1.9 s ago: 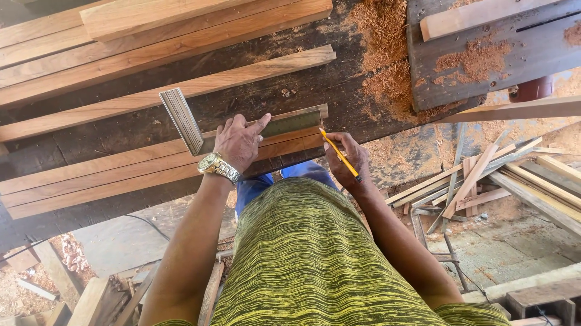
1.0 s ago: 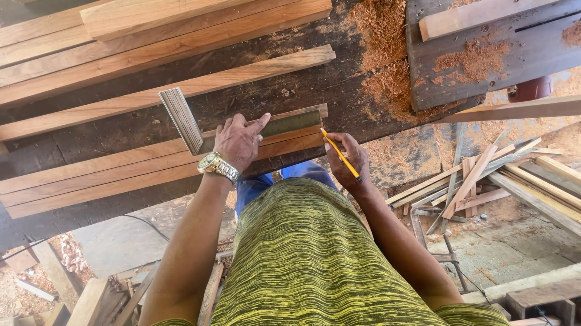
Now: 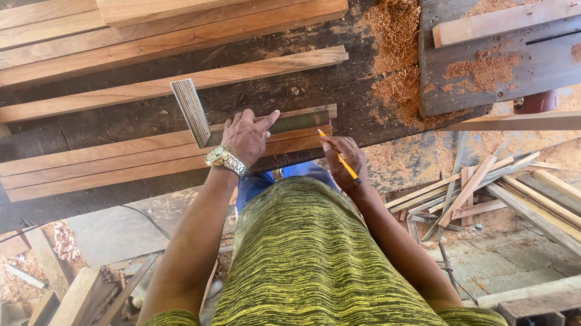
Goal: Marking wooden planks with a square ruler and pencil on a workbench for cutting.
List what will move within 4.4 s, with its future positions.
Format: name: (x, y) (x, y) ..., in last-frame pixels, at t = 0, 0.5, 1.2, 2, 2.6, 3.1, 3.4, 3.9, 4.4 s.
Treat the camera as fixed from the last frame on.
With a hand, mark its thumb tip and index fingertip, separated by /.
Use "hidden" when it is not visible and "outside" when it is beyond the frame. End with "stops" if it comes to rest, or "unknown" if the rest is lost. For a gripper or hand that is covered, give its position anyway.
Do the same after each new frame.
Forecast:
yellow pencil: (339, 156) (364, 146) (363, 143) stops
right hand: (327, 144)/(324, 139) (355, 130)/(345, 136) (351, 136)/(348, 140) (347, 136)/(346, 139) stops

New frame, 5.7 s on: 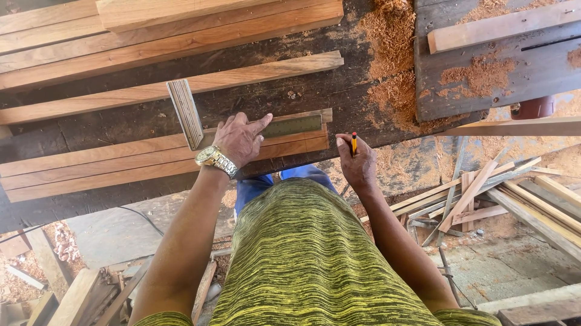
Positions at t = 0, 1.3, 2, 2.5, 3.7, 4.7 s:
yellow pencil: (354, 143) (363, 150) (341, 159) (340, 158) (339, 157) (344, 141)
right hand: (340, 139)/(338, 138) (362, 137)/(345, 139) (331, 149)/(330, 139) (330, 150)/(329, 139) (329, 148)/(328, 137) (330, 135)/(333, 136)

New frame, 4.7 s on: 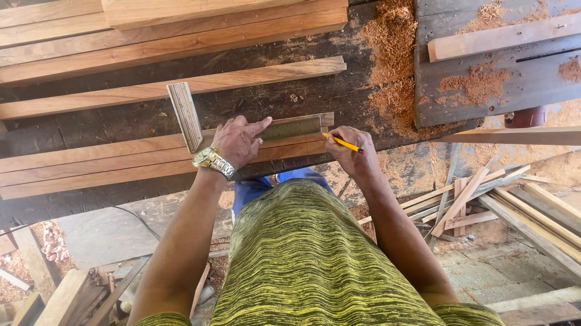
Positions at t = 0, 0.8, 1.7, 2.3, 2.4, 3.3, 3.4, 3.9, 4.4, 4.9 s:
yellow pencil: (343, 142) (346, 142) (347, 142) (347, 146) (346, 148) (333, 154) stops
left hand: (259, 141)/(270, 120) (249, 143)/(259, 121) stops
right hand: (330, 136)/(332, 137) (330, 135)/(334, 138) (331, 134)/(334, 137) (331, 136)/(332, 135) (331, 137)/(331, 134) (320, 146)/(320, 136) stops

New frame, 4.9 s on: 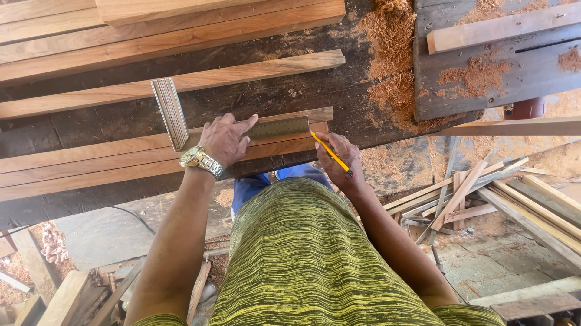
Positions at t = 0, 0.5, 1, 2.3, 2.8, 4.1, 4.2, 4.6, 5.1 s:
metal try square with striped handle: (260, 130) (259, 131) (259, 132) (258, 88) (268, 93) stops
yellow pencil: (330, 152) (329, 152) (329, 142) (297, 164) (296, 162) (296, 154) stops
left hand: (245, 140)/(255, 118) (245, 140)/(254, 118) (245, 141)/(255, 120) (267, 119)/(257, 99) (263, 171)/(273, 125) (253, 175)/(277, 145) stops
right hand: (318, 144)/(319, 135) (318, 143)/(317, 134) (315, 136)/(318, 137) (279, 171)/(277, 166) (281, 166)/(281, 160) (281, 158)/(277, 154) stops

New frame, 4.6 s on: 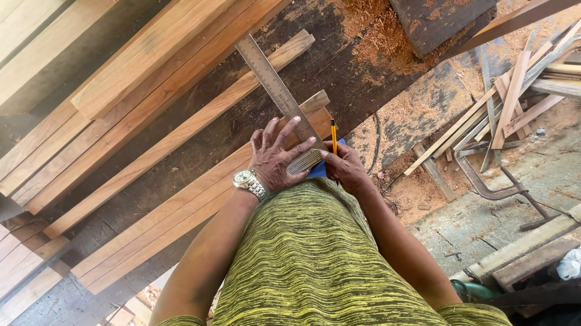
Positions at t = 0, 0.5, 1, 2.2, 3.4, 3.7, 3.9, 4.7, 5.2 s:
yellow pencil: (334, 139) (334, 139) (334, 139) (334, 124) (350, 150) (343, 129) (330, 119) (362, 150) (344, 140)
right hand: (323, 152)/(319, 149) (324, 152)/(319, 148) (324, 152)/(319, 149) (327, 124)/(323, 114) (344, 151)/(338, 151) (337, 130)/(331, 123) (323, 119)/(319, 111) (353, 150)/(351, 153) (327, 148)/(325, 145)

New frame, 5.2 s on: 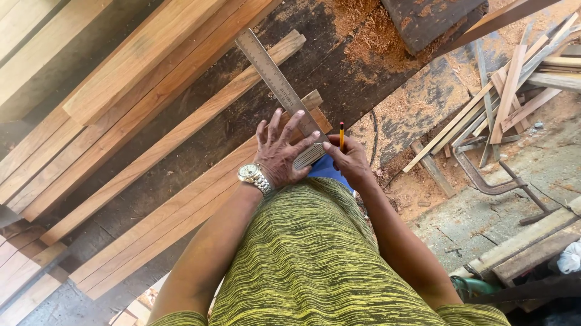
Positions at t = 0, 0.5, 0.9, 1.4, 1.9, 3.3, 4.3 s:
metal try square with striped handle: (283, 89) (285, 89) (286, 89) (286, 89) (288, 89) (289, 89) (299, 92)
yellow pencil: (342, 137) (344, 135) (344, 135) (360, 126) (339, 119) (353, 144) (362, 141)
left hand: (306, 172)/(317, 136) (308, 171)/(319, 136) (310, 171)/(320, 136) (311, 172)/(320, 137) (311, 172)/(321, 138) (313, 173)/(323, 137) (318, 182)/(319, 133)
right hand: (326, 145)/(324, 142) (328, 144)/(324, 143) (328, 145)/(325, 144) (350, 126)/(342, 134) (331, 111)/(329, 103) (345, 145)/(340, 135) (342, 146)/(340, 143)

